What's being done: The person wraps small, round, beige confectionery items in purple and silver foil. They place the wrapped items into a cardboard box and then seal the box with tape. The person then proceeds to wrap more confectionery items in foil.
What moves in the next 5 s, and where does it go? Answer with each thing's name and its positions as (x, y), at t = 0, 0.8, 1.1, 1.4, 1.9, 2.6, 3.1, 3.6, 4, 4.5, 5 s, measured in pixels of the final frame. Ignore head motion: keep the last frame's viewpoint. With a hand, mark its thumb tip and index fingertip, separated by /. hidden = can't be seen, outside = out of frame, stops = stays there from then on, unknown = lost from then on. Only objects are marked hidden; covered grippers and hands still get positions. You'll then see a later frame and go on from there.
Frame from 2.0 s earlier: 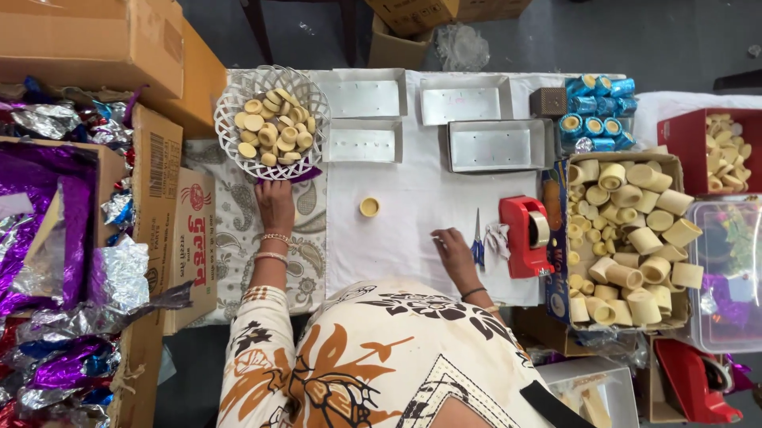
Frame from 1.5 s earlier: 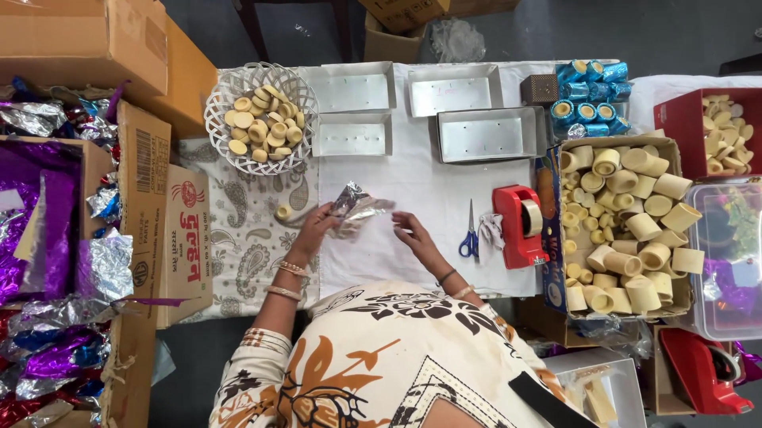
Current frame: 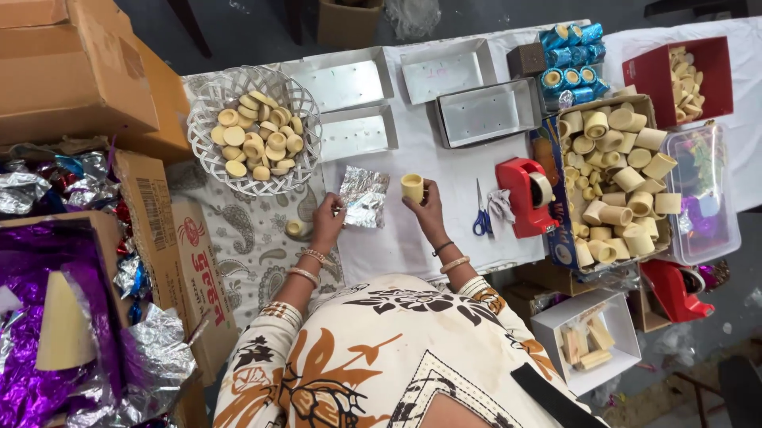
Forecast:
beige hollow cylinder: (412, 188) (368, 191) (366, 190) (368, 190) (366, 188) (371, 189) stops
small purple and silver foil piece: (363, 196) (368, 192) (366, 191) (366, 186) (365, 188) (371, 187) (376, 189) stops
left hand: (345, 209)/(340, 205) (358, 220)/(352, 198) (347, 215)/(354, 205) (357, 204)/(354, 199) (354, 193)/(344, 195) (363, 201)/(362, 189) stops
right hand: (404, 199)/(416, 181) (372, 208)/(373, 188) (366, 220)/(372, 185) (373, 203)/(371, 186) (377, 193)/(371, 185) (392, 197)/(390, 187) (412, 190)/(410, 183) (546, 222)/(548, 220) (556, 223)/(558, 217) (546, 223)/(549, 222) (550, 224)/(559, 223)

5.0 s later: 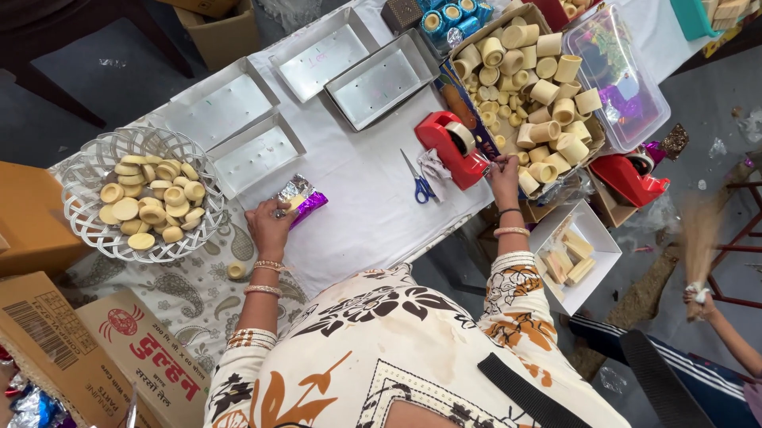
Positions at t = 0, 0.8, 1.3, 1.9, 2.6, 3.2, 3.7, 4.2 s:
right hand: (489, 163)/(497, 158) (487, 167)/(486, 168) (491, 169)/(489, 170) (471, 192)/(472, 192) (297, 201)/(299, 202) (292, 202)/(292, 197) (293, 200)/(290, 192) (300, 210)/(290, 203)

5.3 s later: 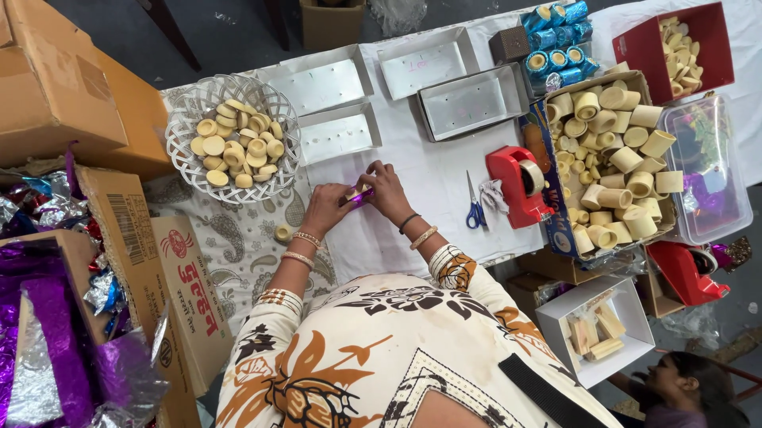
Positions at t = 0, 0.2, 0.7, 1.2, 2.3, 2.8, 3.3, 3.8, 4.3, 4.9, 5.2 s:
beige hollow cylinder: (356, 193) (358, 193) (360, 195) (361, 193) (372, 209) (348, 204) (330, 235) stops
small purple and silver foil piece: (358, 196) (362, 197) (368, 196) (363, 190) (371, 198) (398, 184) (372, 212) (162, 392) hidden hidden hidden
left hand: (355, 203)/(352, 193) (357, 206)/(352, 196) (358, 206)/(354, 190) (345, 200)/(350, 194) (365, 213)/(363, 190) (354, 206)/(340, 179) (380, 231)/(365, 207) (190, 392)/(163, 397) (195, 366)/(180, 378) outside outside
right hand: (365, 197)/(358, 187) (363, 201)/(360, 176) (368, 203)/(371, 179) (371, 200)/(372, 190) (382, 212)/(372, 190) (416, 195)/(408, 178) (380, 213)/(370, 206) (378, 208)/(371, 196) (382, 205)/(376, 192) (397, 192)/(394, 182) (398, 190)/(395, 179)

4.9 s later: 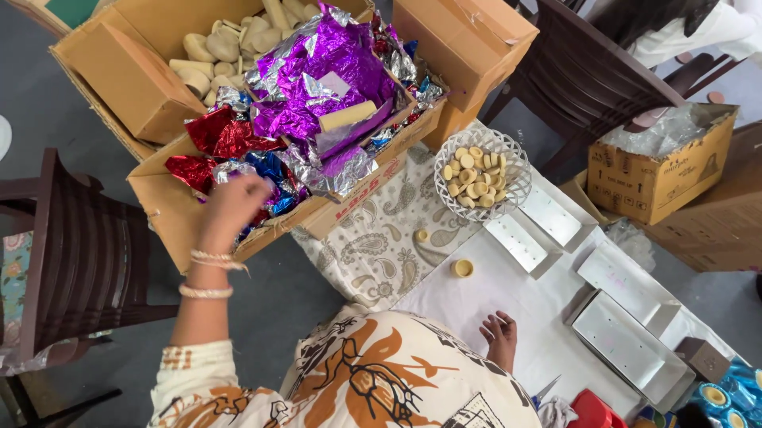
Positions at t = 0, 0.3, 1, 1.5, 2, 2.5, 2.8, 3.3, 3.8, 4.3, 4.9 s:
large purple and silver foil sheet: (260, 196) (260, 196) (406, 216) (473, 286) (483, 290) (487, 290) (481, 292) (475, 290) (465, 294) stops
left hand: (270, 187)/(266, 189) (229, 147)/(208, 136) (401, 219)/(410, 188) (472, 270)/(477, 255) (484, 276)/(493, 261) (479, 298)/(511, 254) (468, 276)/(488, 257) (464, 275)/(471, 272) (486, 259)/(496, 239) (490, 280)/(487, 279) (484, 278)/(480, 281)
right hand: (493, 317)/(497, 311) (491, 318)/(496, 313) (478, 285)/(482, 276) (509, 300)/(504, 291) (496, 304)/(506, 300) (518, 310)/(523, 309) (531, 318)/(539, 315) (514, 305)/(537, 305) (519, 308)/(520, 303) (519, 314)/(523, 307) (516, 316)/(535, 318)

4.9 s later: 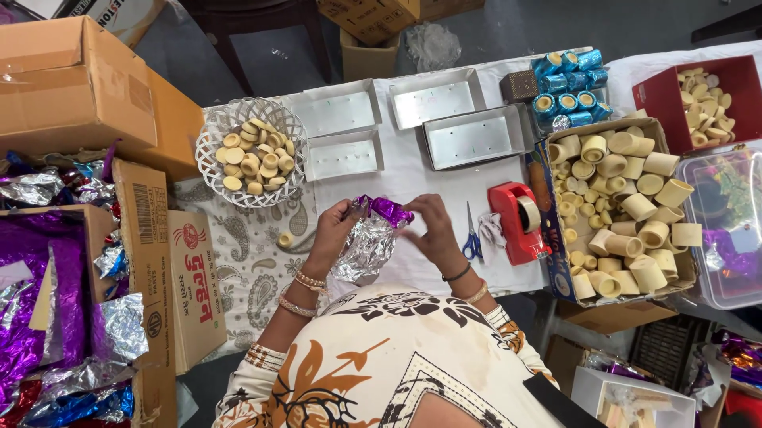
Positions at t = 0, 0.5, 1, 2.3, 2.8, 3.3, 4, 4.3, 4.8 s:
large purple and silver foil sheet: (370, 238) (379, 240) (378, 233) (375, 241) (383, 237) (383, 236) (384, 231) (381, 229) (378, 214)
left hand: (363, 212)/(365, 215) (371, 228)/(369, 225) (372, 226)/(369, 226) (354, 212)/(352, 206) (367, 246)/(364, 207) (356, 222)/(343, 193) (369, 208)/(365, 206) (363, 211)/(358, 209) (369, 201)/(366, 196)
right hand: (401, 217)/(411, 203) (420, 197)/(421, 197) (402, 199)/(403, 198) (386, 217)/(386, 210) (389, 207)/(394, 206) (394, 207)/(403, 207) (390, 203)/(399, 204) (396, 199)/(403, 202) (418, 170)/(429, 150)

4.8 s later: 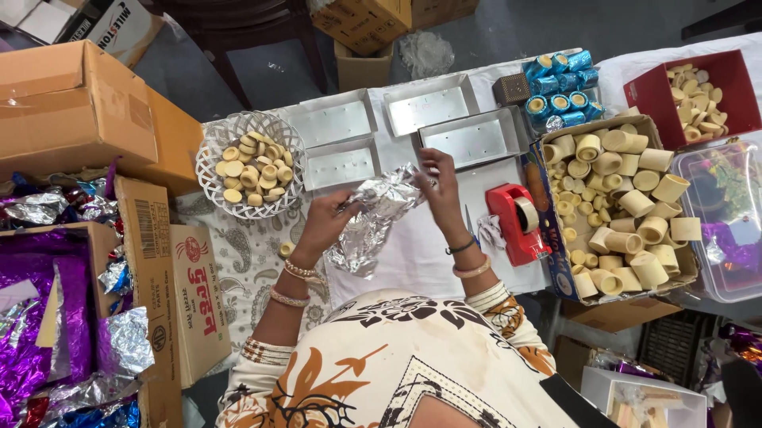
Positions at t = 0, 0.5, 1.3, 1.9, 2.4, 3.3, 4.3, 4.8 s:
large purple and silver foil sheet: (373, 220) (380, 216) (378, 214) (389, 197) (385, 222) (383, 209) (383, 228) (381, 224)
left hand: (363, 208)/(360, 203) (356, 195)/(355, 201) (337, 187)/(337, 194) (356, 208)/(360, 204) (356, 207)/(356, 214) (348, 211)/(342, 205) (367, 270)/(366, 241) (361, 255)/(360, 249)
right hand: (410, 176)/(420, 155) (396, 194)/(394, 194) (416, 182)/(410, 195) (424, 176)/(414, 179) (425, 183)/(415, 190) (410, 203)/(409, 207) (375, 231)/(368, 205) (390, 212)/(383, 201)

